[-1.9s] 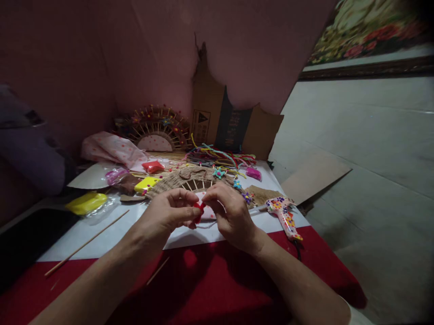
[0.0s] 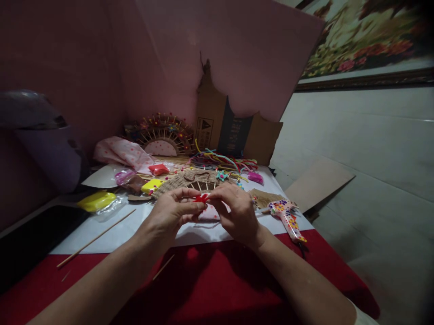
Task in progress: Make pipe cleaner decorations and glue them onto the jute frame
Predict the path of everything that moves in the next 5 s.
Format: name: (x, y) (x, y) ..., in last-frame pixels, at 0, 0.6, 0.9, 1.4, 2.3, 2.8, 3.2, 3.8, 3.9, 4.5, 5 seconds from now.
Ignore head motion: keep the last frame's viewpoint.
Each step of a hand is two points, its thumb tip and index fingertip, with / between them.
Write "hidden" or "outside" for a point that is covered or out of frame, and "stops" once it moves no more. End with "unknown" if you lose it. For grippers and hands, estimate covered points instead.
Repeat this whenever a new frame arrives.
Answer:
left hand: (208, 205)/(200, 196) (205, 200)/(196, 192) (209, 201)/(198, 194) (210, 201)/(202, 196) (202, 203)/(200, 196) (200, 200)/(199, 196) (202, 203)/(202, 199) (206, 202)/(204, 195) (207, 203)/(205, 197) (208, 198)/(204, 203) (206, 196)/(203, 199)
right hand: (212, 199)/(208, 200) (206, 201)/(205, 200) (206, 202)/(204, 200) (207, 201)/(206, 199) (207, 202)/(206, 199) (208, 195)/(213, 203) (208, 193)/(214, 202) (210, 195)/(212, 204) (210, 196)/(213, 205) (208, 198)/(207, 203) (205, 204)/(200, 209)

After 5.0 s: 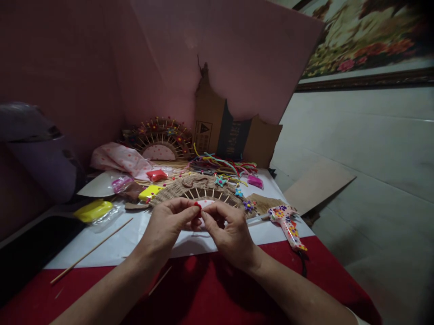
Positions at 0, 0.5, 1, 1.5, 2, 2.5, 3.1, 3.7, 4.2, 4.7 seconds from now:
red pipe cleaner: (197, 208) (200, 209) (201, 214) (202, 214) (204, 217) (205, 214) (207, 210) (202, 211) (203, 211) (201, 206)
left hand: (204, 207)/(201, 210) (205, 210)/(204, 206) (207, 213)/(205, 211) (205, 216)/(200, 211) (209, 220)/(204, 211) (205, 214)/(207, 209) (208, 216)/(215, 214) (206, 206)/(202, 205) (208, 209)/(204, 208) (201, 205)/(198, 202)
right hand: (203, 215)/(197, 221) (201, 212)/(203, 213) (203, 216)/(198, 216) (202, 212)/(208, 215) (206, 215)/(207, 216) (209, 212)/(210, 213) (208, 212)/(211, 214) (205, 208)/(207, 211) (206, 208)/(208, 216) (209, 206)/(208, 207)

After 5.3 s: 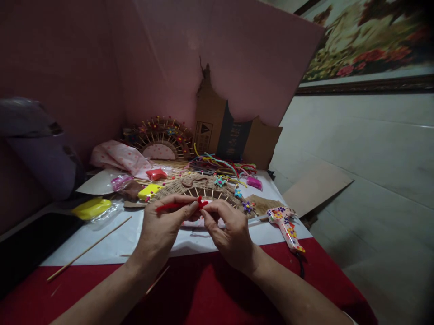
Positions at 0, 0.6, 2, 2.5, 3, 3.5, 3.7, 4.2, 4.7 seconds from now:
left hand: (199, 205)/(198, 202) (200, 202)/(197, 200) (205, 207)/(202, 204) (201, 202)/(198, 199) (199, 200)/(198, 201) (203, 209)/(203, 207) (204, 211)/(202, 211) (204, 205)/(205, 207) (209, 209)/(205, 211)
right hand: (205, 213)/(200, 216) (213, 205)/(210, 209) (206, 215)/(202, 224) (208, 199)/(205, 208) (208, 203)/(207, 206) (207, 205)/(205, 207) (205, 206)/(203, 208) (209, 202)/(208, 205) (212, 198)/(204, 204)

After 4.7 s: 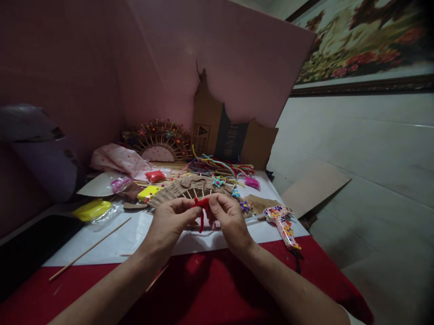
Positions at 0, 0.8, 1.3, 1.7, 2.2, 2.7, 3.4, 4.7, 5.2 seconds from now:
red pipe cleaner: (203, 205) (194, 202) (195, 203) (200, 208) (202, 213) (202, 214) (196, 209) (200, 212) (192, 199)
left hand: (206, 208)/(202, 210) (196, 204)/(193, 208) (198, 204)/(193, 209) (205, 209)/(202, 211) (207, 208)/(203, 214) (206, 207)/(203, 217) (198, 204)/(196, 211) (203, 207)/(202, 214) (194, 198)/(193, 203)
right hand: (209, 197)/(202, 203) (198, 212)/(196, 221) (198, 214)/(197, 223) (204, 201)/(204, 209) (203, 202)/(205, 211) (202, 202)/(205, 212) (203, 211)/(198, 213) (209, 205)/(204, 207) (203, 214)/(197, 213)

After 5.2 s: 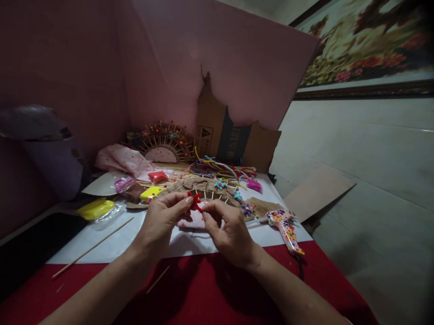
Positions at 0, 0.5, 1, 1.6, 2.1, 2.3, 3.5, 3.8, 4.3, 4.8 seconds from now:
red pipe cleaner: (195, 200) (202, 210) (201, 207) (201, 207) (203, 215) (204, 217) (207, 215) (207, 214) (203, 208) (205, 213)
left hand: (196, 199)/(196, 204) (206, 210)/(206, 213) (203, 206)/(201, 211) (202, 205)/(202, 210) (206, 216)/(199, 224) (207, 216)/(200, 225) (212, 216)/(210, 219) (210, 214)/(209, 215) (205, 208)/(206, 211) (208, 216)/(207, 213)
right hand: (205, 215)/(199, 215) (211, 209)/(206, 211) (212, 206)/(211, 210) (207, 205)/(210, 213) (203, 212)/(207, 214) (204, 210)/(207, 212) (213, 206)/(211, 209) stops

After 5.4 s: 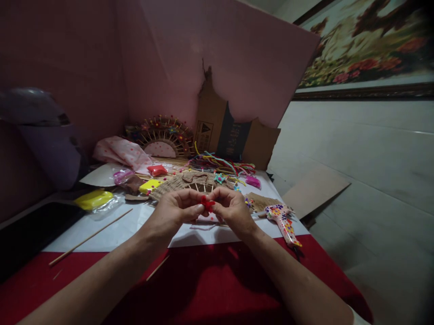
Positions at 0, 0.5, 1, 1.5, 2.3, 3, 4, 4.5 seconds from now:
red pipe cleaner: (207, 205) (199, 198) (201, 200) (201, 203) (199, 202) (199, 202) (200, 204) (204, 204)
left hand: (210, 206)/(209, 201) (205, 200)/(199, 205) (206, 203)/(205, 204) (210, 204)/(201, 207) (205, 202)/(201, 203) (205, 200)/(201, 203) (204, 203)/(201, 207) (207, 196)/(205, 200)
right hand: (203, 202)/(208, 204) (207, 203)/(204, 203) (208, 207)/(206, 212) (206, 199)/(205, 202) (204, 200)/(206, 205) (202, 200)/(203, 204) (201, 201)/(206, 209) (207, 193)/(209, 202)

